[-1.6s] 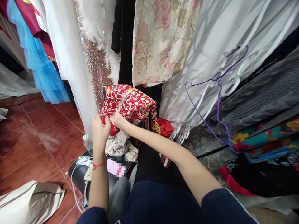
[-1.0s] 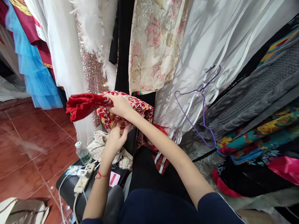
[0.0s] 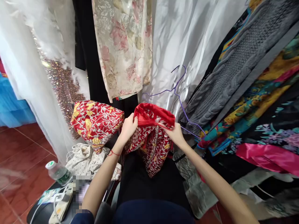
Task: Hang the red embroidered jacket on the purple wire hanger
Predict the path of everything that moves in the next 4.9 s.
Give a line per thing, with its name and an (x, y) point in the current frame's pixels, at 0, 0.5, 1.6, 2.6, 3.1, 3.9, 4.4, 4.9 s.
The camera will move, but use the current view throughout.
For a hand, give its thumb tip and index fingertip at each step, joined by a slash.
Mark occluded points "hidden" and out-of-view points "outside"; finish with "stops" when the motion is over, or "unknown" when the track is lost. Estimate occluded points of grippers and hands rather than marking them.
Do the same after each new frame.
red embroidered garment with drawstring: (150, 137) (160, 132) (165, 135) (176, 129) (169, 132) (164, 134) (167, 127) (170, 129)
purple wire hanger: (174, 101) (174, 101) (174, 101) (174, 94) (176, 92) (181, 92) stops
left hand: (136, 116)/(138, 117) (143, 109)/(144, 112) (157, 104)/(159, 108) (153, 115)/(157, 116) (150, 113)/(149, 111) (131, 110)/(132, 112) (131, 91)/(132, 94) (146, 98)/(144, 105)
right hand: (160, 124)/(162, 125) (174, 133)/(176, 121) (198, 142)/(199, 144) (218, 110)/(209, 105) (187, 110)/(185, 112) (192, 112)/(191, 115) (193, 113)/(193, 116) (197, 114)/(197, 116)

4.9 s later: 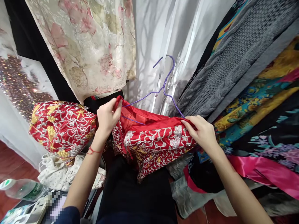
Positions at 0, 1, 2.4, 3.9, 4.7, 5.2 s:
red embroidered garment with drawstring: (149, 142) (149, 140) (146, 143) (152, 135) (154, 132) (155, 133)
left hand: (120, 102)/(118, 111) (114, 102)/(115, 105) (119, 110)/(120, 108) (123, 125)/(122, 125) (130, 136)/(130, 136) (130, 135)/(129, 140)
right hand: (183, 122)/(182, 123) (181, 124)/(182, 125) (140, 134)/(150, 127) (128, 102)/(129, 102) (129, 103)/(130, 104) (129, 104)/(130, 105)

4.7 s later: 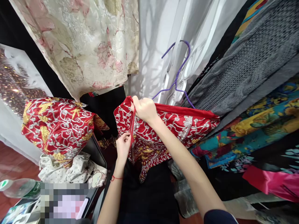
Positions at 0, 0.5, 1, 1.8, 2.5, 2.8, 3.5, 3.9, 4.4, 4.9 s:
left hand: (132, 136)/(132, 136) (131, 135)/(131, 140) (131, 135)/(130, 137) (131, 134)/(129, 136) (130, 137)/(129, 144) (108, 150)/(110, 159) (161, 156)/(163, 159) (131, 136)/(128, 136) (132, 131)/(132, 135) (133, 127)/(132, 129)
right hand: (131, 101)/(131, 102) (131, 102)/(132, 103) (131, 101)/(132, 102) (130, 102)/(132, 103) (131, 102)/(132, 103) (126, 105)/(132, 103) (132, 101)/(134, 103) stops

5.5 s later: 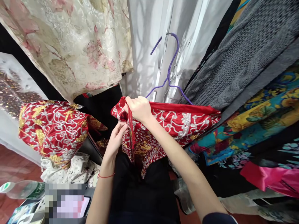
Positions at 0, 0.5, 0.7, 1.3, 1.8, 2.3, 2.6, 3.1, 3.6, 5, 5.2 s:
red embroidered garment with drawstring: (158, 132) (156, 133) (157, 132) (157, 134) (154, 133) (152, 135) (152, 136) (153, 136) (152, 135) (146, 142) (145, 140)
left hand: (127, 126)/(128, 127) (122, 125)/(122, 126) (124, 123)/(122, 124) (124, 118)/(122, 120) (122, 125)/(123, 127) (120, 130)/(123, 132) (119, 130)/(121, 133) (123, 128)/(124, 127) (122, 135)/(125, 137) (110, 109)/(115, 109) (109, 104)/(113, 105)
right hand: (125, 102)/(126, 103) (122, 102)/(124, 102) (123, 102)/(125, 102) (123, 102)/(126, 103) (122, 118)/(121, 108) (121, 127)/(123, 134) (119, 128)/(122, 131) (117, 124)/(117, 125) (117, 120)/(121, 128) (195, 122)/(200, 133) (197, 120)/(195, 128)

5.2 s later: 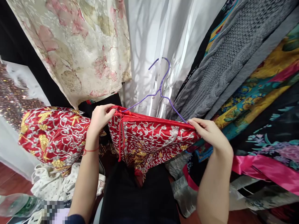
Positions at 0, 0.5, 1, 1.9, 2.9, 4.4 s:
red embroidered garment with drawstring: (148, 140) (149, 136) (148, 134) (152, 133) (150, 129) (158, 129)
left hand: (115, 109)/(117, 110) (124, 105)/(123, 106) (125, 102)/(124, 104) (125, 109)/(123, 107) (119, 99)/(117, 97) (127, 127)/(127, 123)
right hand: (189, 121)/(189, 128) (188, 121)/(191, 118) (198, 112)/(197, 114) (191, 117)/(193, 115) (187, 108)/(194, 105) (129, 118)/(127, 118)

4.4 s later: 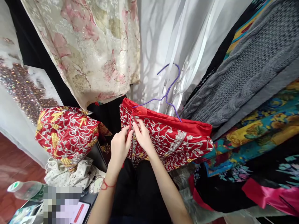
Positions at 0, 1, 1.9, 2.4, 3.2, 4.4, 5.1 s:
red embroidered garment with drawstring: (164, 138) (164, 135) (165, 134) (164, 134) stops
left hand: (131, 132)/(131, 127) (133, 129)/(136, 129) (133, 134)/(127, 132) (125, 137)/(129, 138) (114, 138)/(114, 140) (132, 137)/(132, 142) (132, 128)/(131, 121)
right hand: (134, 124)/(133, 123) (139, 130)/(134, 131) (135, 136)/(132, 137) (132, 138)/(130, 141) (140, 136)/(140, 137) (136, 128)/(134, 129) (134, 127)/(131, 128)

